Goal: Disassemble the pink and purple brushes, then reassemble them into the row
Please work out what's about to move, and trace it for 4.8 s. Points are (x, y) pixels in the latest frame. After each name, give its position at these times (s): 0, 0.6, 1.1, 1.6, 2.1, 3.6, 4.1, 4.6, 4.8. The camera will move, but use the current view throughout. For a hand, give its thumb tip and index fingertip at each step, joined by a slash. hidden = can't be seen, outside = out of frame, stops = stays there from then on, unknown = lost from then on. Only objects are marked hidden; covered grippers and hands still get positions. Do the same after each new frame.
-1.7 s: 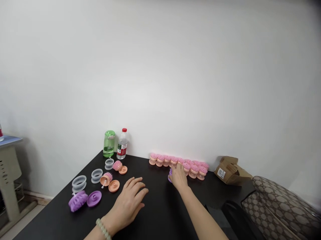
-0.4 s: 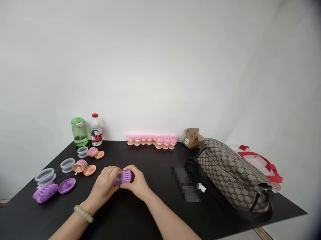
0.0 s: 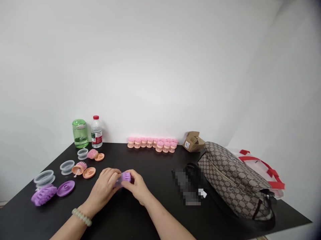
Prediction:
purple bristle brush head: (126, 177) (127, 176) (127, 177) (128, 177) (127, 178) (133, 178) (128, 188) stops
clear plastic brush body: (119, 179) (119, 179) (119, 179) (120, 179) (120, 179) (111, 175) (120, 180) (110, 178) (108, 179)
purple oval brush base: hidden hidden hidden hidden hidden (117, 176) (125, 182) (132, 175) (136, 175)
left hand: (119, 180)/(121, 178) (119, 180)/(121, 177) (119, 180)/(122, 177) (121, 181)/(122, 178) (121, 182)/(122, 177) (117, 179)/(116, 167) (123, 182)/(121, 177) (112, 168)/(112, 176) (111, 183)/(115, 172)
right hand: (120, 184)/(122, 175) (120, 185)/(124, 170) (120, 188)/(124, 170) (121, 186)/(124, 171) (122, 187)/(124, 175) (126, 185)/(129, 164) (115, 191)/(121, 175) (129, 178)/(132, 168) (134, 181)/(135, 171)

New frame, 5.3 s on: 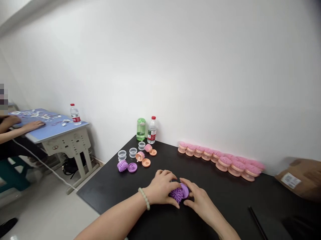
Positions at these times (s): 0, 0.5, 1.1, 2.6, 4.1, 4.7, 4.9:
purple bristle brush head: (176, 195) hidden hidden (138, 174) stops
purple oval brush base: (184, 191) (166, 190) (151, 172) (148, 173) stops
pink bristle brush head: (225, 161) (225, 161) (225, 161) (211, 161) (182, 183) stops
peach oval brush base: (222, 168) (222, 168) (222, 168) (208, 168) hidden (169, 185) (169, 185)
left hand: (181, 207)/(183, 190) (166, 201)/(168, 191) (153, 177)/(152, 172) (165, 185)/(174, 188) (169, 187)/(172, 183) stops
right hand: (186, 200)/(178, 180) (174, 196)/(168, 179) (179, 191)/(174, 179) (205, 161)/(208, 156) (177, 187)/(178, 174) (176, 187)/(178, 175) (176, 187)/(177, 178)

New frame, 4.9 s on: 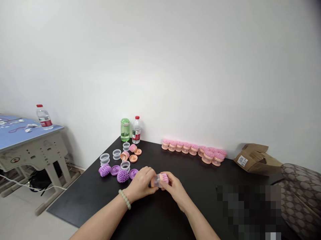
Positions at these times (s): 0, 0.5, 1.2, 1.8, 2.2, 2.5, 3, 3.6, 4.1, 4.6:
pink bristle brush head: (164, 178) (165, 180) (172, 177) (171, 179) (171, 180) (170, 182) (170, 182) (162, 180) hidden hidden
clear plastic brush body: (157, 180) (158, 182) (155, 173) (157, 175) (155, 177) (154, 172) (145, 163) (144, 154) stops
peach oval brush base: (153, 182) (153, 183) (154, 181) (162, 179) (160, 180) (181, 171) (177, 182) (174, 180) (154, 171) hidden
left hand: (154, 185)/(155, 181) (155, 188)/(155, 182) (153, 175)/(156, 165) (161, 180)/(151, 178) (157, 170)/(156, 181) (154, 177)/(150, 175) (140, 166)/(146, 165) (162, 183)/(165, 184) (143, 163)/(147, 160) (144, 172)/(155, 162)
right hand: (159, 182)/(160, 174) (160, 186)/(160, 176) (168, 180)/(170, 173) (159, 183)/(160, 173) (164, 182)/(156, 176) (175, 173)/(179, 167) (175, 185)/(175, 178) (172, 180)/(172, 178) (154, 173)/(154, 165) (161, 161)/(160, 154)

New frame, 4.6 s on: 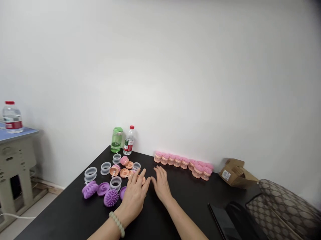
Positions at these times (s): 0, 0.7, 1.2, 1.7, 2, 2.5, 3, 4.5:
pink bristle brush head: (199, 169) (194, 172) (160, 187) (158, 195) (160, 196) (157, 198) (159, 200) (160, 201)
clear plastic brush body: hidden hidden (153, 190) (150, 198) (152, 198) (150, 199) (151, 200) (152, 201)
peach oval brush base: (196, 175) (192, 179) (148, 193) (145, 199) (146, 199) (145, 200) (145, 201) hidden
left hand: (138, 190)/(150, 178) (140, 194)/(152, 182) (150, 198)/(152, 186) (151, 203)/(148, 198) (152, 204)/(151, 197) (150, 209)/(149, 198) (151, 209)/(150, 200) (159, 217)/(154, 194)
right hand: (155, 176)/(154, 168) (189, 170)/(192, 166) (153, 190)/(156, 184) (153, 199)/(154, 191) (156, 200)/(156, 188) (155, 202)/(156, 186) stops

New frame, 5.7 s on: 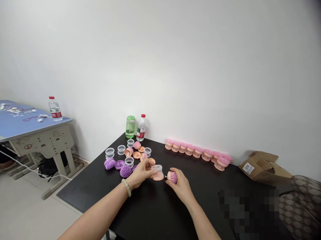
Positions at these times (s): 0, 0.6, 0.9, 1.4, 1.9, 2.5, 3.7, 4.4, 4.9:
pink bristle brush head: (172, 177) (164, 174) (160, 173) (152, 171) stops
clear plastic brush body: (157, 170) (159, 172) (158, 175) (158, 173) (156, 171) (149, 174) (144, 174) stops
peach oval brush base: (158, 176) (163, 177) (163, 179) (162, 176) (169, 176) (180, 184) (160, 179) (162, 183) (162, 183)
left hand: (159, 171)/(156, 164) (162, 177)/(158, 171) (162, 176)/(154, 174) (160, 172)/(154, 173) (156, 165)/(153, 172) (146, 179)/(153, 168) (149, 161)/(152, 160) (141, 154)/(142, 154) (152, 161)/(147, 159)
right hand: (169, 180)/(170, 170) (160, 181)/(161, 176) (160, 182)/(161, 177) (159, 183)/(162, 167) (166, 178)/(167, 168) (180, 191)/(178, 181) (163, 184)/(160, 171) (159, 188)/(159, 170) (160, 188)/(160, 170)

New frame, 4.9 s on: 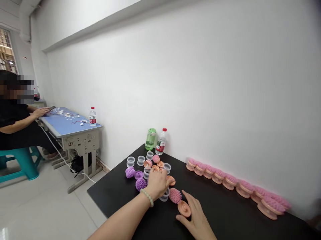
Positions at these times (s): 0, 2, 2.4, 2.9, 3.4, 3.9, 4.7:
peach oval brush base: (184, 209) hidden (188, 207) (185, 198) hidden hidden hidden
pink brush with peach base: (271, 208) (238, 195) (208, 193) (215, 202) (213, 203) (204, 202) (199, 202)
left hand: (174, 179)/(168, 175) (197, 232)/(194, 225) (186, 211)/(189, 211) (184, 195)/(190, 191) (193, 200)/(196, 194) (187, 203)/(191, 197) (187, 199)/(192, 200)
right hand: (181, 213)/(181, 191) (234, 191)/(242, 184) (204, 192)/(211, 185) (198, 198)/(208, 193) (191, 201)/(201, 193) (192, 206)/(198, 191) (192, 204)/(195, 194)

